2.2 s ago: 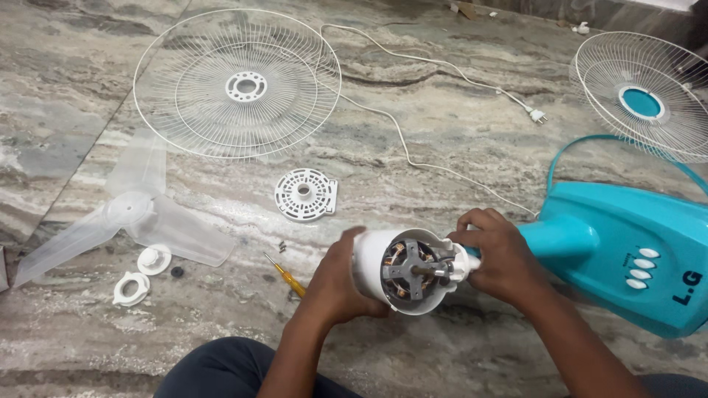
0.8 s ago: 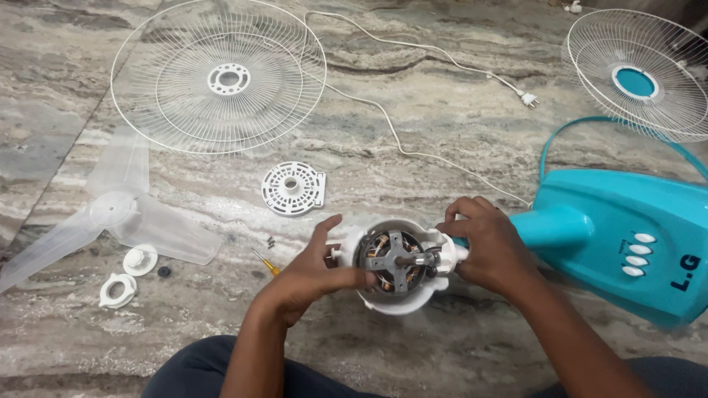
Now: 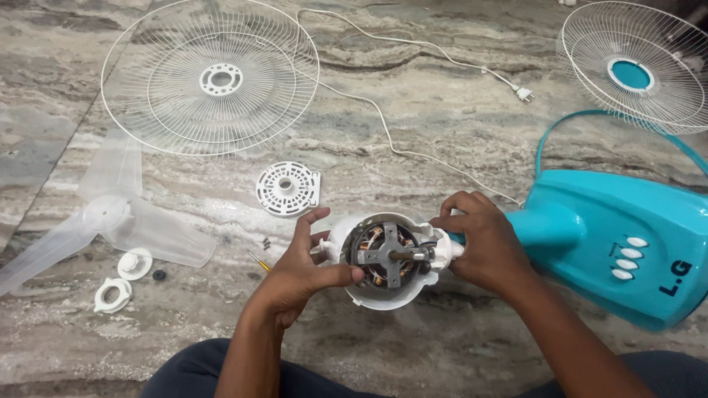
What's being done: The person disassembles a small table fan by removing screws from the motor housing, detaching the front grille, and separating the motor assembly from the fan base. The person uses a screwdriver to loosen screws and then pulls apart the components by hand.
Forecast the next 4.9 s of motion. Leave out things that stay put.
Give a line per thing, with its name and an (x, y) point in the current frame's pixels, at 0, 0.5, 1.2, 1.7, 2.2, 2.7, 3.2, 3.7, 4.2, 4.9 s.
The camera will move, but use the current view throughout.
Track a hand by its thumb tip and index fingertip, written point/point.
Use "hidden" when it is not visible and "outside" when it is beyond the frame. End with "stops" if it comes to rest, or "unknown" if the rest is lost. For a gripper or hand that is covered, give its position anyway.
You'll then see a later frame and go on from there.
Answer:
white plastic motor housing: (374, 259) (371, 254) (374, 244) (373, 239) (376, 239) (374, 238) (379, 241) (378, 240) (369, 238) (365, 238)
teal fan base with attached motor: (566, 232) (570, 231) (568, 226) (571, 225) (574, 228) (576, 227) (597, 214) (592, 222) (585, 223) (577, 230)
left hand: (357, 276)/(324, 212) (362, 273)/(324, 208) (370, 260)/(323, 217) (362, 251)/(328, 222) (364, 251)/(335, 220) (360, 247)/(327, 216) (352, 243)/(334, 227) (375, 263)/(334, 228) (354, 247)/(331, 225) (350, 248)/(335, 224)
right hand: (442, 253)/(428, 228) (444, 251)/(430, 226) (447, 244)/(434, 220) (453, 242)/(438, 214) (451, 243)/(441, 215) (451, 238)/(441, 213) (461, 240)/(444, 212) (461, 240)/(445, 213) (456, 241)/(440, 214) (447, 245)/(438, 218)

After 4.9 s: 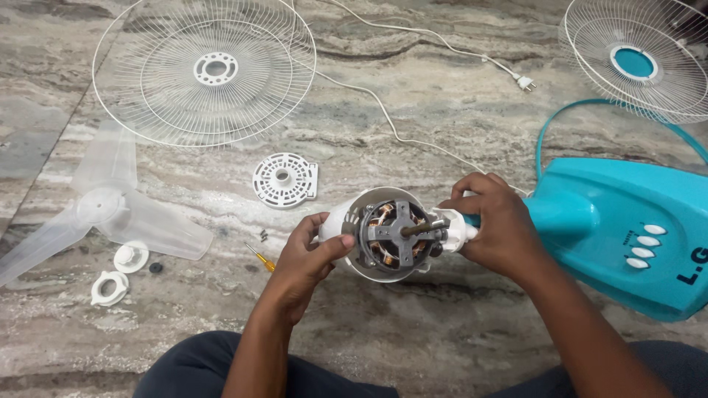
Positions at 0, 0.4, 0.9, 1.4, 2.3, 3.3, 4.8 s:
white plastic motor housing: (365, 231) (345, 223) (334, 218) (289, 188) (302, 179) (299, 193) (291, 195)
teal fan base with attached motor: (577, 221) (572, 226) (576, 225) (572, 220) (565, 223) (558, 216) (560, 217)
left hand: (350, 241)/(334, 217) (340, 236)/(313, 212) (338, 233)/(288, 202) (292, 204)/(229, 195) (272, 201)/(252, 182) (271, 203)/(252, 190) (305, 211)/(247, 186)
right hand: (447, 237)/(438, 210) (453, 237)/(450, 204) (452, 239)/(448, 204) (449, 232)/(453, 208) (439, 246)/(428, 223) (445, 243)/(433, 225) (464, 212)/(440, 173)

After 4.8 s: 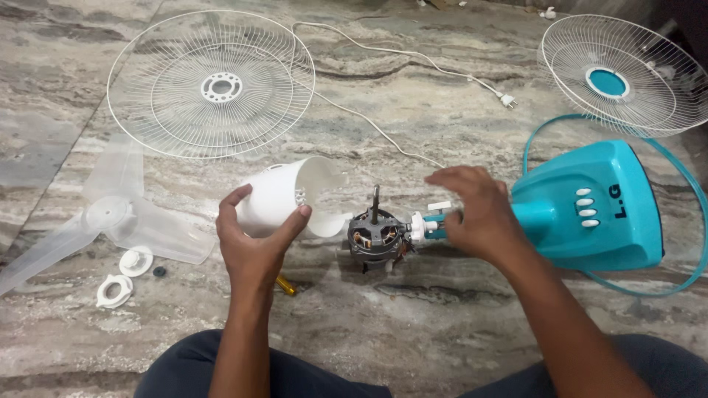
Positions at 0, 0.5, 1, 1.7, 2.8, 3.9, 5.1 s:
white plastic motor housing: (290, 197) (304, 186) (323, 174) (354, 132) (342, 125) stops
left hand: (303, 212)/(249, 189) (323, 220)/(271, 157) (326, 189)/(279, 155) (348, 204)/(337, 199) (345, 214)/(336, 208) (256, 217)/(259, 208) (373, 275)/(345, 201)
right hand: (451, 215)/(428, 178) (409, 185)/(408, 171) (367, 164)/(364, 160) (373, 164)/(388, 145) (436, 213)/(429, 200) (431, 215)/(439, 222) (461, 244)/(463, 208)

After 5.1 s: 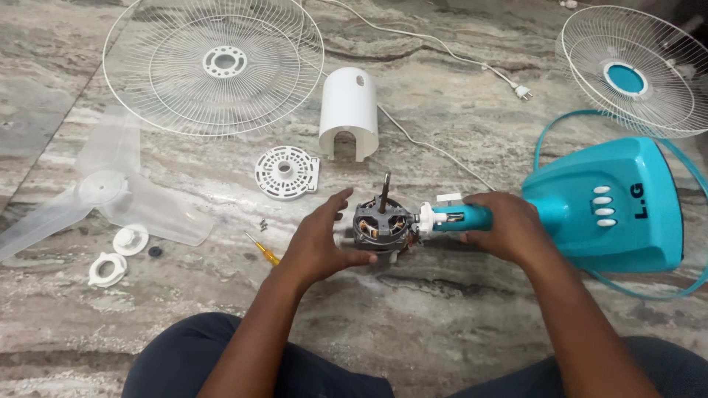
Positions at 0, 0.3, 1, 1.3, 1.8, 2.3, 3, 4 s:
teal fan base with attached motor: (551, 214) (553, 210) (551, 213) (561, 218) (535, 230) (534, 234) (530, 236) (530, 226)
white wing-knob bolt: (448, 198) (448, 198) (448, 198) (448, 198) (448, 198) (448, 198) (448, 198) (428, 194)
left hand: (374, 266)/(350, 189) (387, 265)/(362, 188) (386, 265)/(371, 201) (377, 261)/(366, 196) (351, 264)/(348, 204) (361, 269)/(346, 206) (357, 257)/(341, 198) (362, 265)/(349, 198)
right hand: (464, 239)/(467, 202) (466, 239)/(467, 200) (461, 238)/(459, 209) (460, 242)/(458, 209) (448, 257)/(444, 219) (439, 255)/(440, 221) (442, 201)/(438, 189) (420, 211)/(413, 213)

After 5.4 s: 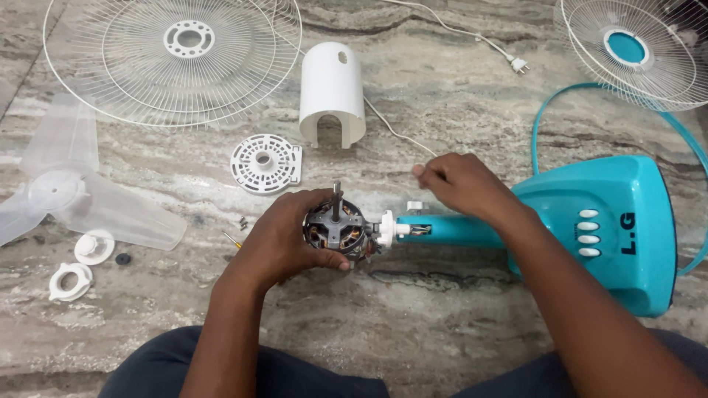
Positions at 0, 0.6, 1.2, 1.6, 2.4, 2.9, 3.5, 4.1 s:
right hand: (411, 172)/(423, 189) (408, 205)/(438, 208) (419, 204)/(401, 198) (419, 204)/(408, 199) (414, 197)/(426, 203) (408, 187)/(422, 194) (418, 186)/(407, 177) (401, 196)/(419, 193)

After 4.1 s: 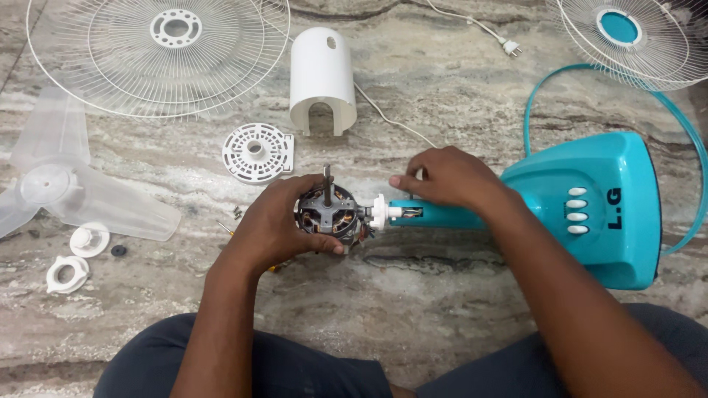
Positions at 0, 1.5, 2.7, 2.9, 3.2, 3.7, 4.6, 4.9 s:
right hand: (395, 185)/(413, 182) (417, 179)/(397, 181) (401, 183)/(403, 180) (424, 182)/(393, 172) (398, 173)/(425, 187) (417, 182)/(389, 168) (414, 186)/(397, 181) (406, 182)/(404, 189)

